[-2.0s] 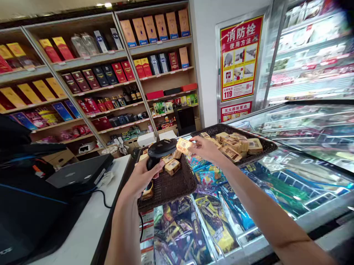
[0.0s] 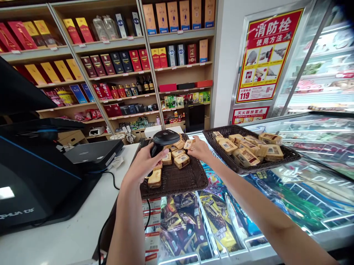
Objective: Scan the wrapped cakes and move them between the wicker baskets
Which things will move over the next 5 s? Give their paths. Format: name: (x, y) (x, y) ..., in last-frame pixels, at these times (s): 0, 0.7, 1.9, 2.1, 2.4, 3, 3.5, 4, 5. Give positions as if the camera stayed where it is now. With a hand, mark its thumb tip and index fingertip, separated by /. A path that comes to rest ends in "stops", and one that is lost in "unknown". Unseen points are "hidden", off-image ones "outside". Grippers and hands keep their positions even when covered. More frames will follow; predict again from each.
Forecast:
black handheld barcode scanner: (165, 139) (182, 140) (165, 140) (166, 140) (176, 142) (186, 146) (182, 143) (151, 145) (167, 140)
wrapped tan cake: (189, 144) (203, 136) hidden hidden hidden hidden hidden hidden hidden
wrapped tan cake: (182, 160) (182, 160) (179, 160) (180, 158) (199, 153) (207, 148) (223, 134) hidden hidden
wrapped tan cake: (178, 153) (178, 153) (178, 153) (178, 153) (178, 153) (178, 153) (178, 153) (178, 153) (189, 146)
left hand: (171, 150)/(164, 152) (189, 152)/(181, 152) (172, 150)/(164, 153) (173, 152)/(165, 153) (180, 154)/(174, 156) (190, 159)/(182, 162) (186, 155)/(178, 159) (159, 154)/(152, 157) (171, 151)/(166, 154)
right hand: (189, 151)/(191, 140) (201, 145)/(201, 133) (176, 167)/(183, 155) (182, 168)/(182, 150) (202, 162)/(196, 143) (211, 157)/(201, 139) (222, 136)/(222, 129) (174, 168)/(174, 164) (192, 154)/(194, 143)

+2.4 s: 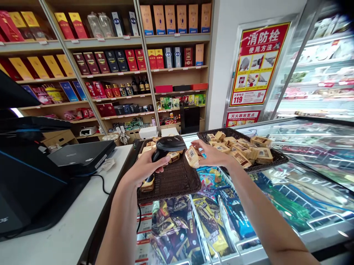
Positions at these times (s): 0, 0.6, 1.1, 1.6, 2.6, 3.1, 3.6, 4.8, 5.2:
black handheld barcode scanner: (169, 146) (179, 150) (175, 146) (144, 148) (160, 143) (164, 141) (168, 140) (155, 141) (163, 141)
wrapped tan cake: (192, 157) (201, 152) (217, 137) hidden hidden hidden hidden hidden hidden
wrapped tan cake: (171, 157) (171, 157) (171, 157) (171, 157) (183, 150) (188, 141) (189, 141) hidden hidden
wrapped tan cake: hidden hidden hidden hidden hidden hidden hidden (176, 146) (184, 146)
left hand: (173, 158)/(167, 160) (183, 163)/(174, 166) (179, 159)/(171, 163) (151, 157)/(144, 160) (164, 155)/(158, 157) (169, 155)/(161, 157) (174, 152)/(164, 157) (162, 151)/(155, 155) (170, 153)/(162, 156)
right hand: (196, 165)/(190, 146) (204, 160)/(195, 142) (216, 139)/(216, 132) (168, 172)/(168, 167) (185, 157)/(188, 146) (189, 150)/(192, 144) (191, 149)/(191, 144) (178, 152)/(174, 147) (189, 152)/(186, 142)

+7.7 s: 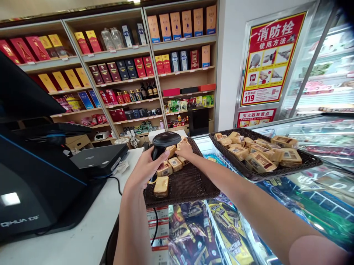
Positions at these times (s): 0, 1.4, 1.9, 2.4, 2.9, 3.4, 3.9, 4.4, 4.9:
black handheld barcode scanner: (165, 141) (186, 141) (184, 141) (167, 145) (166, 145) (174, 143) (191, 148) stops
wrapped tan cake: (183, 146) (232, 139) (255, 132) hidden hidden hidden hidden hidden hidden
wrapped tan cake: (175, 163) (175, 163) (175, 163) (175, 163) (174, 165) (205, 154) (217, 148) (220, 149) (257, 135)
left hand: (173, 151)/(165, 157) (193, 154)/(182, 157) (190, 155)/(179, 157) (176, 154)/(167, 158) (173, 155)/(167, 157) (182, 153)/(174, 157) (195, 161)/(186, 165) (196, 161)/(187, 165) (193, 160)/(183, 164)
right hand: (177, 151)/(182, 144) (207, 152)/(209, 140) (239, 138)/(241, 133) (190, 164)/(190, 161) (179, 174)/(173, 162) (205, 164)/(201, 146) (220, 159)/(213, 138) (220, 158)/(214, 142) (254, 136)/(257, 133)

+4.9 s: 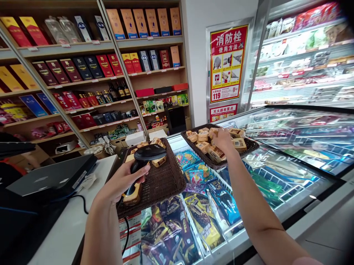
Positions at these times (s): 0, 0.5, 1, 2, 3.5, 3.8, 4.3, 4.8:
black handheld barcode scanner: (149, 154) (126, 156) (123, 157) (147, 151) (146, 151) (138, 153) (109, 164) (134, 156)
wrapped tan cake: (132, 195) (132, 195) (144, 190) (177, 149) (214, 132) hidden hidden hidden
left hand: (152, 167)/(145, 172) (133, 166)/(127, 170) (130, 166)/(126, 170) (151, 163)/(146, 169) (151, 163)/(143, 170) (142, 164)/(137, 168) (118, 170)/(112, 175) (139, 164)/(136, 170)
right hand: (212, 133)/(215, 131) (163, 166)/(160, 163) (145, 196)/(140, 191) (179, 142)/(176, 141) (217, 138)/(217, 133) (203, 139)/(203, 134) (153, 169)/(161, 155) (163, 167)/(157, 149)

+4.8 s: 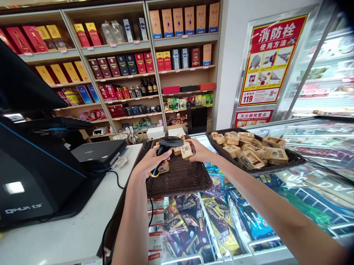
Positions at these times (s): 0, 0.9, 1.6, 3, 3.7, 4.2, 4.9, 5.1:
black handheld barcode scanner: (170, 143) (174, 139) (157, 144) (177, 140) (174, 139) (165, 139) (151, 139) (155, 139)
wrapped tan cake: (186, 151) (258, 129) hidden hidden hidden hidden hidden hidden
wrapped tan cake: (163, 167) (163, 167) (163, 167) (198, 145) (198, 144) (221, 133) hidden hidden
left hand: (175, 151)/(169, 156) (179, 152)/(170, 155) (165, 153)/(156, 156) (183, 152)/(174, 156) (182, 151)/(173, 152) (170, 149)/(163, 153) (158, 147)/(152, 152) (162, 148)/(157, 151)
right hand: (189, 160)/(184, 142) (245, 134)/(258, 124) (215, 139)/(212, 133) (198, 149)/(200, 144) (200, 147)/(202, 142) (220, 129)/(225, 125) (163, 156)/(162, 147) (171, 155)/(171, 144)

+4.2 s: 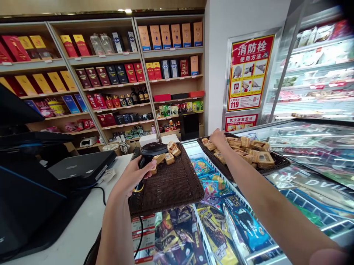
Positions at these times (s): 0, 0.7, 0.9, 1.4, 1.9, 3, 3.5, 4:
black handheld barcode scanner: (153, 150) (139, 152) (143, 151) (161, 153) (169, 159) (140, 153) (144, 152) (158, 150)
wrapped tan cake: hidden (160, 152) (163, 157) (193, 157) (194, 157) hidden hidden hidden
wrapped tan cake: hidden hidden hidden hidden hidden (167, 159) (166, 161) (198, 152)
left hand: (158, 161)/(152, 165) (146, 159)/(141, 165) (150, 160)/(145, 164) (165, 165)/(159, 169) (171, 171)/(165, 176) (147, 161)/(141, 166) (150, 161)/(144, 167) (161, 163)/(156, 168)
right hand: (210, 136)/(215, 132) (155, 166)/(153, 157) (163, 165)/(162, 153) (195, 169)/(191, 148) (197, 168)/(192, 146) (179, 152)/(182, 148) (169, 165)/(171, 152) (196, 158)/(199, 148)

